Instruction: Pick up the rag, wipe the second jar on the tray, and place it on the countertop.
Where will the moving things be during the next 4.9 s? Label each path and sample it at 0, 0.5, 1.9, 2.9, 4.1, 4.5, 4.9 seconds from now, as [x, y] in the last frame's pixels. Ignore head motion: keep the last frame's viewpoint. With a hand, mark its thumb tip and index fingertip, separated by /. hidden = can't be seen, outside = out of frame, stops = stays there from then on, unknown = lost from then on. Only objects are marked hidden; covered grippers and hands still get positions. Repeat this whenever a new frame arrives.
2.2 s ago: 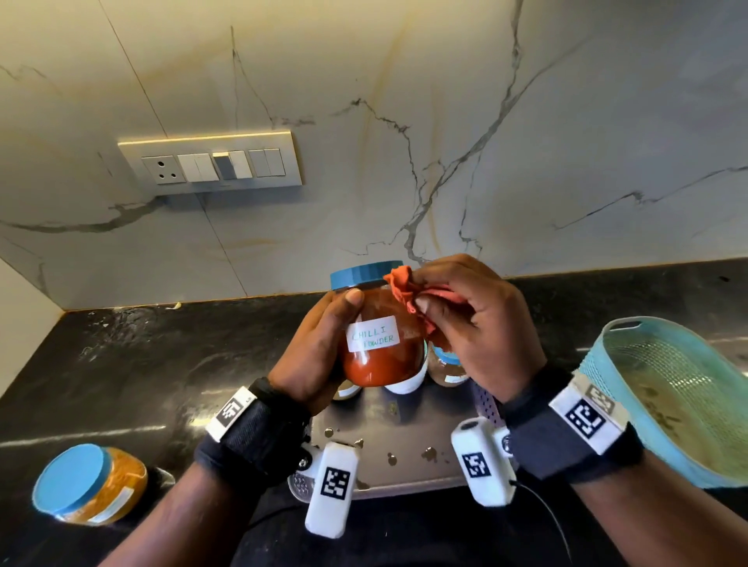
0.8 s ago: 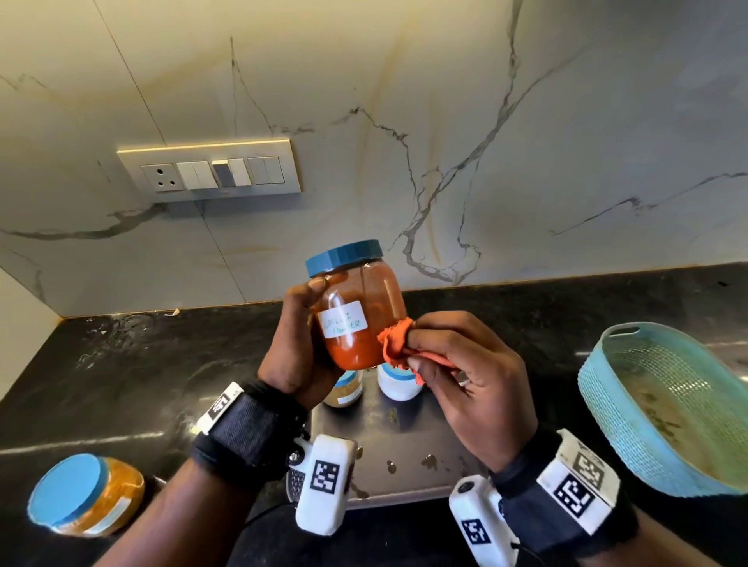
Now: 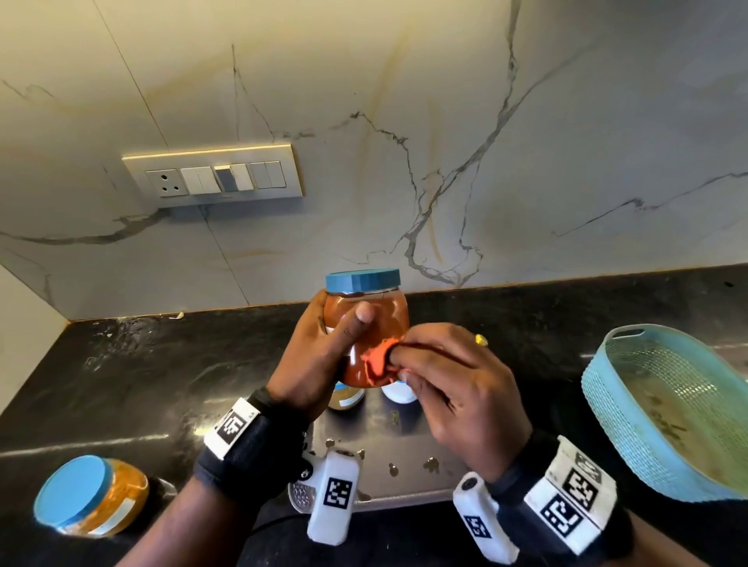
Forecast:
red chilli powder jar with blue lid: [367, 327] [376, 336] [370, 335] [378, 348] [375, 324] [376, 322] [382, 333]
orange rag: [380, 359] [381, 305] [380, 315] [404, 344] [400, 317] [395, 298] [404, 319]
left hand: [373, 300]/[369, 295] [392, 327]/[371, 296] [402, 353]/[366, 293] [409, 375]/[378, 304] [374, 316]/[368, 295] [395, 349]/[368, 284] [406, 354]/[378, 292]
right hand: [407, 361]/[393, 346] [417, 311]/[394, 297] [409, 321]/[385, 302] [431, 340]/[405, 342] [421, 331]/[410, 300] [423, 301]/[409, 285] [432, 319]/[417, 305]

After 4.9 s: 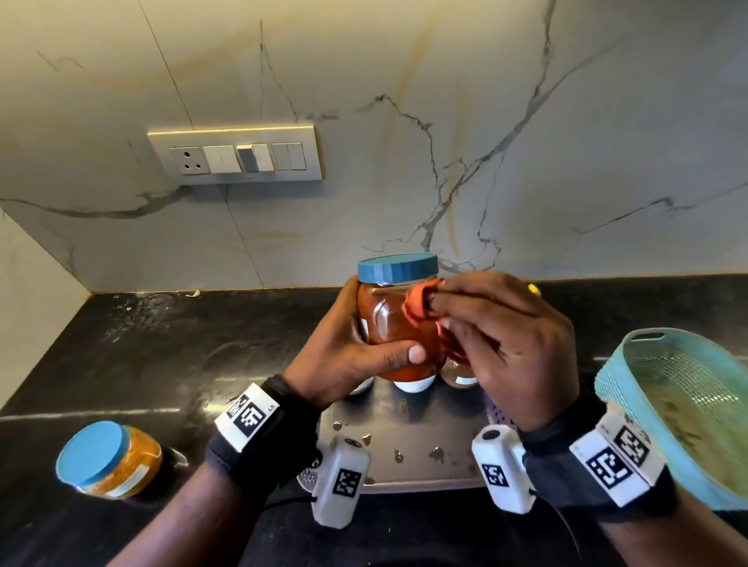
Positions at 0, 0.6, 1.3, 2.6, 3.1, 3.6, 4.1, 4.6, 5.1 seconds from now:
red chilli powder jar with blue lid: [399, 318] [407, 311] [386, 302] [385, 288] [382, 301] [377, 287] [382, 292] [381, 291] [374, 283]
orange rag: [422, 305] [436, 281] [410, 339] [405, 314] [403, 279] [382, 327] [390, 330] [393, 331] [404, 316]
left hand: [424, 340]/[395, 278] [435, 332]/[410, 279] [406, 317]/[389, 270] [387, 273]/[387, 263] [380, 270]/[393, 256] [349, 262]/[379, 258] [384, 269]/[385, 278] [374, 260]/[378, 268] [367, 248]/[381, 249]
right hand: [451, 307]/[436, 292] [460, 279]/[447, 258] [439, 343]/[420, 325] [436, 305]/[414, 294] [435, 282]/[417, 263] [419, 317]/[392, 308] [425, 325]/[403, 311] [430, 327]/[408, 314] [433, 312]/[417, 300]

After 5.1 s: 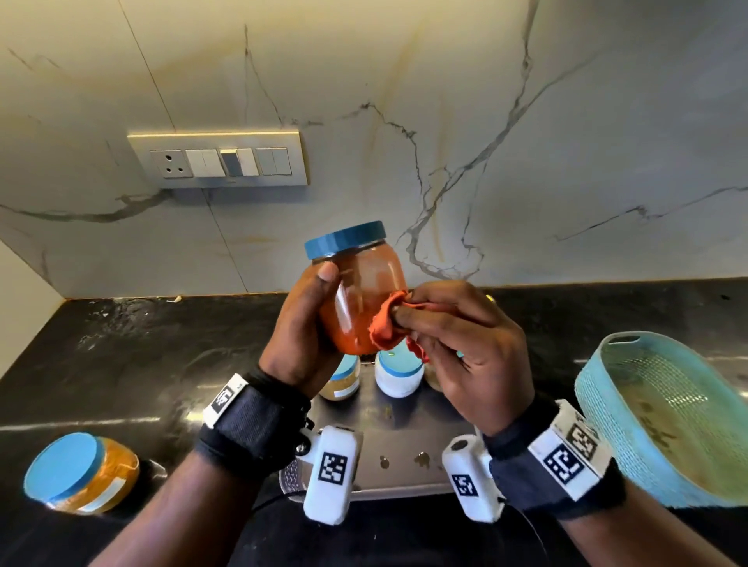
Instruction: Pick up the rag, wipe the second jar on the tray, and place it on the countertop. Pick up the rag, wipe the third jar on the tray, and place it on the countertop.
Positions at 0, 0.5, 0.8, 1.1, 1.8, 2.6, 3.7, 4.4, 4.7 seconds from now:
red chilli powder jar with blue lid: [359, 290] [375, 330] [360, 311] [362, 315] [327, 341] [135, 447] [155, 436] stops
orange rag: [389, 323] [377, 322] [367, 360] [370, 317] [358, 388] [262, 448] [362, 418] [455, 386] [449, 375]
left hand: [352, 255]/[366, 255] [387, 277]/[379, 292] [363, 255]/[372, 274] [364, 261]/[376, 277] [311, 302]/[315, 275] [151, 448]/[135, 369] [176, 383]/[196, 349] [342, 387]/[318, 333] [350, 381]/[326, 338]
right hand: [418, 318]/[401, 306] [406, 310]/[387, 301] [399, 354]/[367, 351] [401, 315]/[381, 307] [385, 382]/[366, 373] [286, 439]/[260, 433] [363, 413]/[349, 392] [451, 373]/[445, 354] [444, 363]/[439, 343]

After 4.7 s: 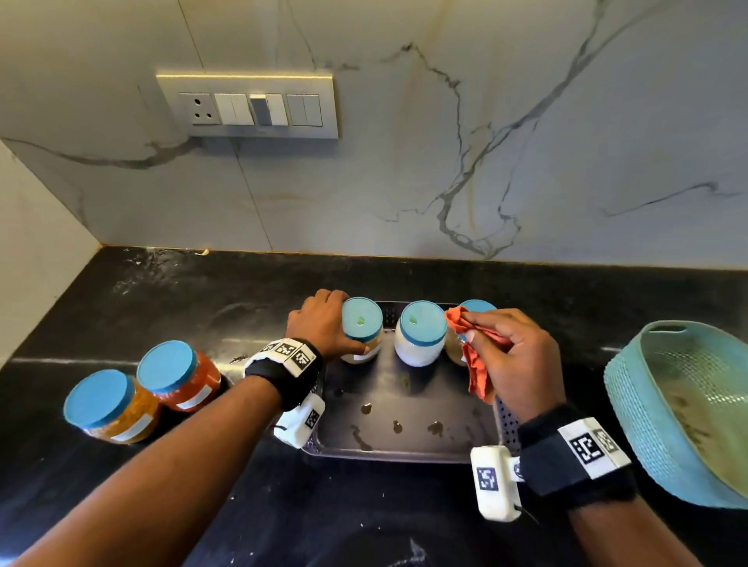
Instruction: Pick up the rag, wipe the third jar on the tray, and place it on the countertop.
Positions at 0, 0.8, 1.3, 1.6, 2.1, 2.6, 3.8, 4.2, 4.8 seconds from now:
orange rag: [472, 347] [439, 307] [391, 307] [369, 324] [406, 329] [419, 324] [386, 310] [415, 283] [398, 311]
brown coriander powder jar with blue lid: [361, 329] [361, 310] [376, 326] [379, 309] [384, 309] [388, 311] [392, 312] [405, 316] [396, 294]
left hand: [369, 345]/[348, 301] [385, 337]/[353, 269] [411, 361]/[391, 284] [410, 354]/[391, 279] [410, 351]/[391, 274] [415, 354]/[393, 277] [422, 353]/[404, 277] [426, 355]/[415, 276] [423, 339]/[402, 261]
right hand: [469, 335]/[465, 314] [438, 304]/[439, 262] [412, 316]/[403, 299] [393, 332]/[380, 313] [426, 334]/[415, 319] [440, 331]/[424, 318] [409, 313]/[397, 297] [431, 294]/[422, 274] [424, 318]/[411, 299]

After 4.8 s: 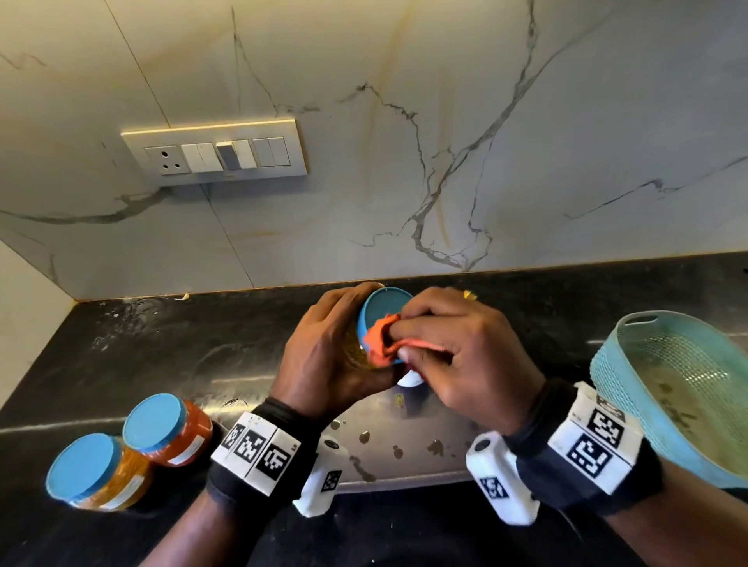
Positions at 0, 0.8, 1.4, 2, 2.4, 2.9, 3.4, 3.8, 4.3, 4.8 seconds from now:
orange rag: [382, 340] [369, 345] [371, 312] [386, 293] [375, 337] [386, 341] [383, 346] [389, 328] [369, 344] [379, 350]
brown coriander powder jar with blue lid: [376, 327] [367, 316] [371, 336] [368, 331] [367, 328] [365, 320] [355, 314] [346, 306] [354, 319] [352, 317]
left hand: [409, 364]/[381, 290] [391, 351]/[360, 282] [398, 362]/[379, 291] [364, 287]/[372, 283] [366, 282]/[371, 288] [357, 280]/[368, 280] [344, 266]/[367, 272] [328, 262]/[365, 267] [358, 295]/[360, 285] [353, 281]/[360, 277]
right hand: [408, 343]/[393, 327] [387, 346]/[369, 334] [389, 310]/[370, 294] [408, 299]/[391, 279] [403, 326]/[385, 321] [413, 331]/[395, 324] [412, 333]/[394, 326] [411, 323]/[398, 311] [393, 331]/[375, 326] [404, 338]/[385, 331]

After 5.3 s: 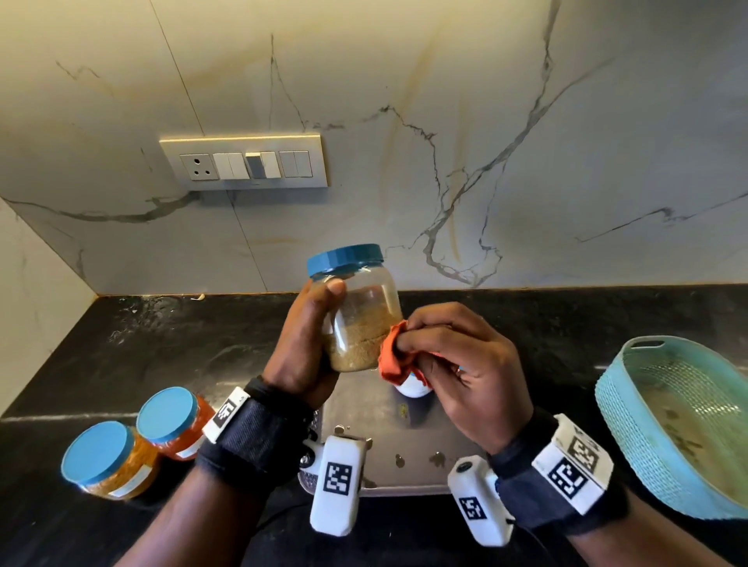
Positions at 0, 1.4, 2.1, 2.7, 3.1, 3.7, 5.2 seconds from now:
orange rag: [396, 354] [410, 299] [415, 327] [388, 353] [409, 339] [413, 329] [411, 332]
brown coriander powder jar with blue lid: [356, 310] [376, 314] [362, 304] [364, 303] [380, 308] [390, 312] [387, 292]
left hand: [350, 272]/[369, 268] [366, 276]/[372, 279] [349, 271]/[377, 261] [342, 271]/[381, 265] [351, 279]/[393, 277] [388, 288]/[410, 277] [364, 258]/[390, 258]
right hand: [418, 345]/[402, 338] [434, 294]/[414, 284] [433, 319]/[417, 308] [412, 339]/[394, 336] [435, 329]/[417, 321] [445, 325]/[424, 310] [435, 316]/[415, 313]

